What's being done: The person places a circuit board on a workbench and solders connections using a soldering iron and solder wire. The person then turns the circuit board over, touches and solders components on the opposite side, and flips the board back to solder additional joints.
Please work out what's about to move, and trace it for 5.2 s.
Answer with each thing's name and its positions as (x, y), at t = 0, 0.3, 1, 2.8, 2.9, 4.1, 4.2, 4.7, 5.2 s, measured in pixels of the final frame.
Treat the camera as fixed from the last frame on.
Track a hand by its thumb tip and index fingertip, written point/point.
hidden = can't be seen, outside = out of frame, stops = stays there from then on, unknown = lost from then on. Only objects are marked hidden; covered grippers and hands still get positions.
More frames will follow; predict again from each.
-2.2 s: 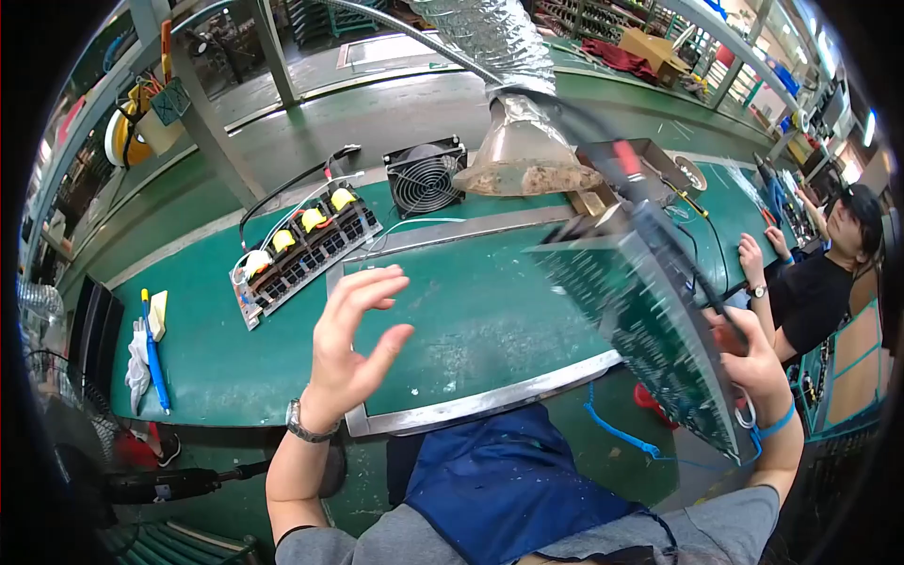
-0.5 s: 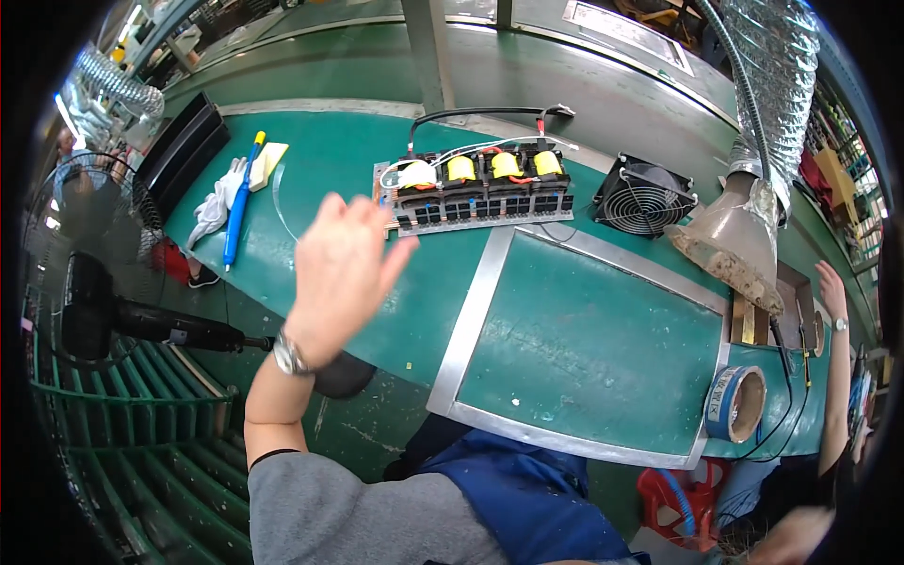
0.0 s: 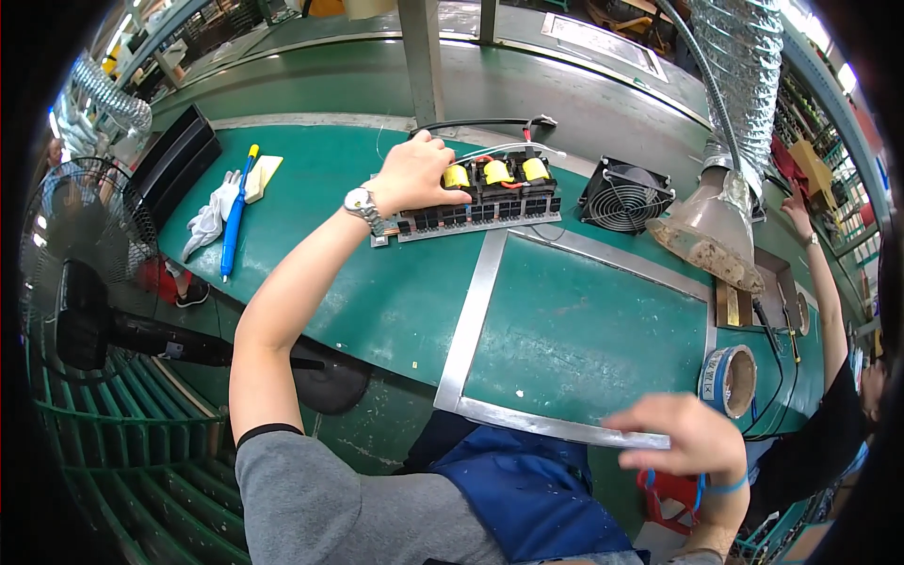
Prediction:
green circuit board with yellow transformers: (469, 201) (470, 197) (426, 323) (607, 373) stops
black-handled soldering iron: (766, 323) (766, 323) (766, 323) (766, 323) (766, 323) (747, 414) (758, 402) (685, 296) (666, 307)
thin silver solder wire: (380, 150) (397, 146) (365, 176) (542, 234) (548, 225) (550, 197) (544, 195) (520, 209) (511, 217)
left hand: (463, 203)/(446, 160) (489, 203)/(471, 162) (478, 291)/(432, 258) (581, 280)/(584, 279) (583, 279)/(587, 276) (575, 282)/(584, 268) (570, 283)/(581, 271) (553, 296)/(565, 282) (555, 308)/(568, 291)
right hand: (621, 460)/(612, 424) (562, 315)/(558, 305) (516, 306)/(485, 266) (786, 384)/(779, 376) (784, 380)/(774, 372) (764, 456)/(759, 439) (778, 465)/(770, 440) (709, 355)/(703, 344) (672, 335)/(669, 321)

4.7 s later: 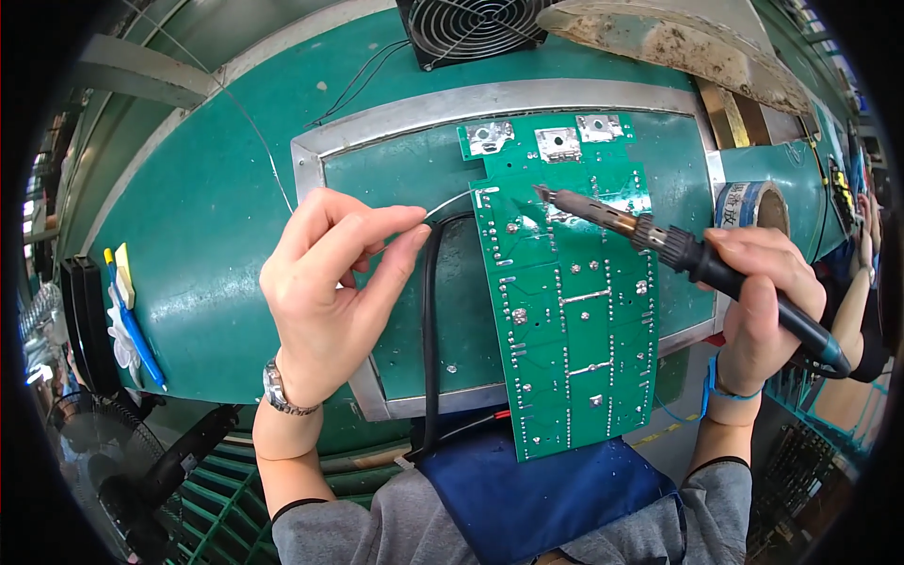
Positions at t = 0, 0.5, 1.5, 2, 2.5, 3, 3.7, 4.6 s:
black-handled soldering iron: (692, 258) (641, 224) (644, 256) (645, 274) (631, 304) (634, 331) (635, 363) (650, 406)
thin silver solder wire: (268, 155) (273, 170) (280, 175) (280, 176) (285, 182) (290, 184) (285, 221) (294, 250)
left hand: (412, 235)/(414, 212) (433, 244)/(434, 215) (433, 262)/(440, 242) (437, 263)/(444, 242) (456, 282)/(465, 260) (462, 308)/(474, 288) (460, 333)/(482, 312) (461, 367)/(475, 351)
right hand: (743, 287)/(725, 243) (662, 228)/(649, 203) (687, 265)/(672, 242) (686, 289)/(673, 262) (670, 309)/(657, 289) (669, 335)/(659, 315) (671, 358)/(662, 338) (679, 385)/(670, 367)

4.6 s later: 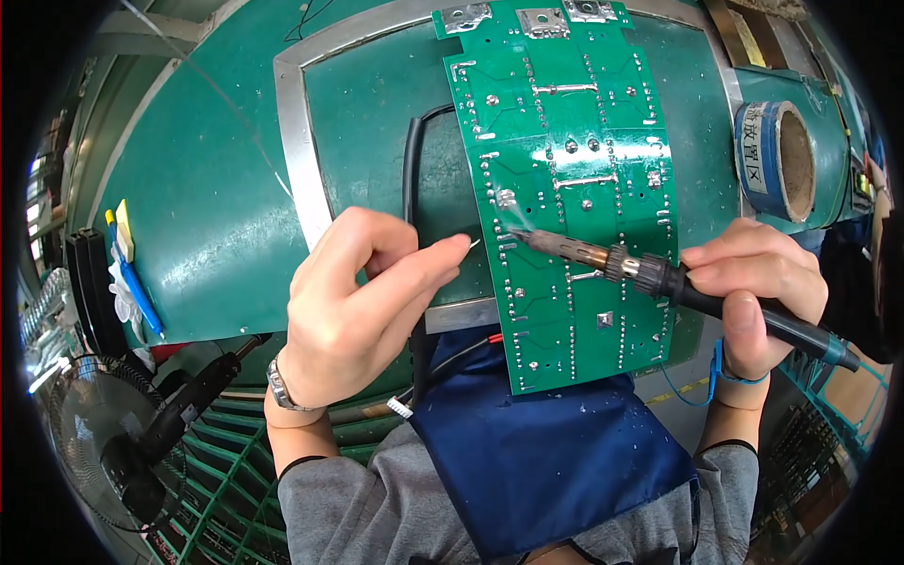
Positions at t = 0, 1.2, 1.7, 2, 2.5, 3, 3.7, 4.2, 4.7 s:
black-handled soldering iron: (678, 285) (664, 325) (673, 346) (655, 354) (662, 369) (669, 388) (664, 407) (649, 422) (706, 252)
thin silver solder wire: (254, 138) (250, 185) (259, 221) (277, 234) (278, 243) (265, 273) (282, 294) (289, 289) (245, 114)
left hand: (442, 271)/(453, 245) (449, 312)/(452, 292) (460, 322)/(459, 306) (472, 329)/(478, 311) (467, 354)/(480, 341) (461, 363)/(473, 349) (465, 395)/(487, 374) (463, 386)/(481, 376) (410, 134)/(420, 109)
right hand: (708, 297)/(696, 271) (690, 330)/(678, 313) (704, 354)/(691, 331) (688, 378)/(673, 340) (684, 376)/(675, 361) (700, 410)/(690, 379) (693, 434)/(682, 402) (670, 444)/(664, 417) (739, 328)/(732, 252)

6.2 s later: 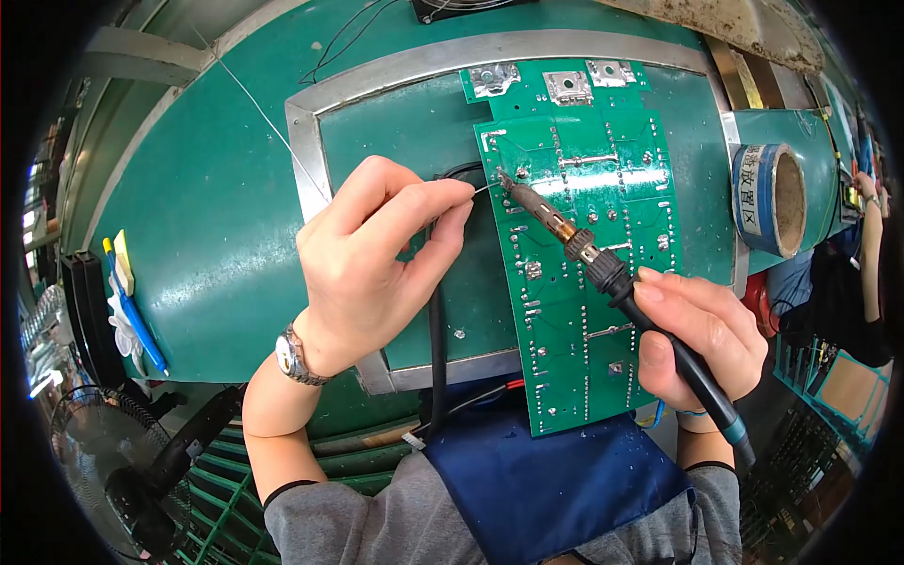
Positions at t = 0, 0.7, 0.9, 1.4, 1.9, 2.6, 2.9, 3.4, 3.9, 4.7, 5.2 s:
black-handled soldering iron: (621, 292) (624, 320) (619, 322) (625, 348) (639, 380) (613, 390) (623, 402) (612, 404) (615, 415) (621, 437) (604, 448)
thin silver solder wire: (285, 144) (290, 152) (292, 155) (296, 162) (288, 197) (291, 215) (290, 228) (288, 245) (295, 241) (315, 269) (328, 273)
left hand: (449, 210)/(459, 191) (463, 231)/(486, 215) (459, 228)/(479, 208) (459, 258)/(482, 244) (457, 287)/(473, 270) (458, 299)/(477, 279) (464, 327)/(481, 315) (469, 334)/(495, 315) (472, 347)/(486, 328) (475, 366)/(491, 357) (481, 371)/(503, 359)
right hand: (629, 331)/(640, 291) (632, 356)/(644, 322) (628, 363)/(638, 330) (633, 385)/(646, 353) (642, 412)/(657, 385) (617, 427)/(629, 400) (629, 439)/(641, 413) (615, 444)/(626, 421) (625, 450)/(635, 431) (629, 468)/(638, 448) (608, 483)/(617, 462)

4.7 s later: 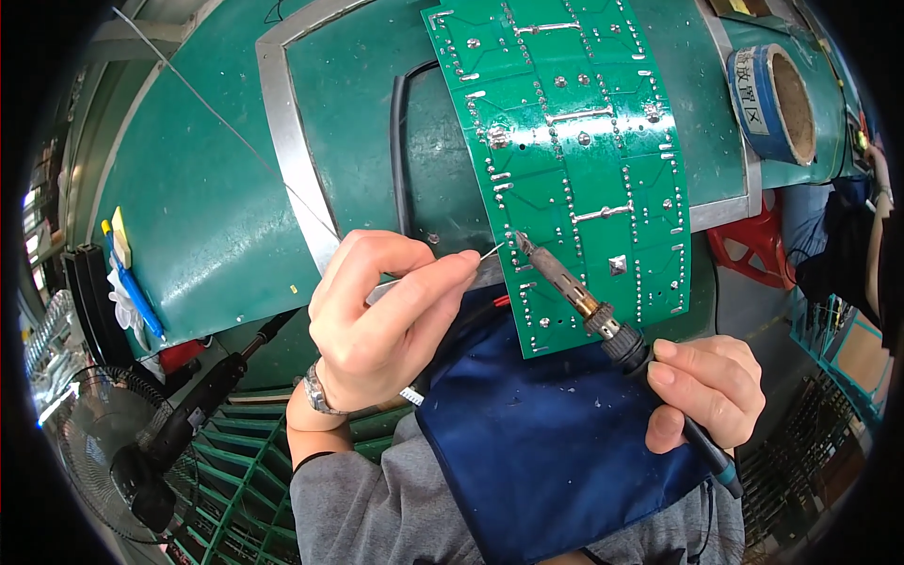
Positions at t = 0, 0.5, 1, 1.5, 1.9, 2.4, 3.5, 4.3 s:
black-handled soldering iron: (633, 356) (613, 371) (613, 383) (642, 388) (618, 396) (635, 408) (619, 428) (805, 273)
thin silver solder wire: (268, 167) (283, 172) (284, 193) (299, 243) (296, 236) (298, 239) (319, 249) (252, 164)
left hand: (452, 275)/(462, 252) (460, 282)/(480, 259) (467, 291)/(485, 280) (492, 369)/(522, 360) (475, 314)/(488, 305) (475, 328)/(485, 318) (475, 351)/(499, 340) (463, 205)/(461, 187)
right hand: (646, 400)/(656, 371) (621, 421)/(630, 390) (625, 427)/(631, 399) (651, 426)/(660, 404) (632, 427)/(637, 410) (651, 438)/(655, 419) (631, 466)/(638, 436) (814, 300)/(826, 266)

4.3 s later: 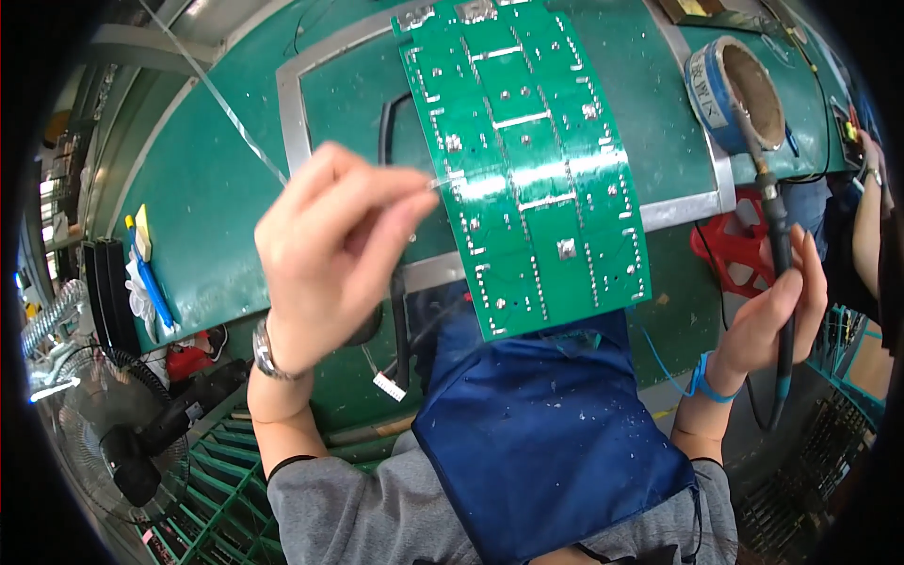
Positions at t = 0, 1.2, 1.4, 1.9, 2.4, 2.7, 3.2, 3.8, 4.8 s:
black-handled soldering iron: (778, 247) (777, 145) (733, 106) (634, 54) (642, 63) (631, 78) (659, 103) (648, 112) (685, 174)
thin silver solder wire: (263, 155) (320, 26) (308, 38) (307, 42) (302, 43) (312, 45) (308, 45) (316, 44) (324, 50)
left hand: (417, 195)/(412, 178) (489, 31)/(492, 20) (478, 43)/(483, 31) (475, 35)/(479, 21) (482, 34)/(489, 19) (497, 52)/(503, 37) (497, 58)/(509, 41) (512, 74)/(524, 51) (528, 115)/(543, 93)
right hand: (792, 272)/(800, 235) (826, 188)/(803, 157) (784, 134)/(766, 110) (659, 59)/(654, 37) (674, 75)/(665, 46) (657, 92)/(651, 61) (688, 123)/(694, 98) (675, 132)/(677, 99) (708, 204)/(716, 171)

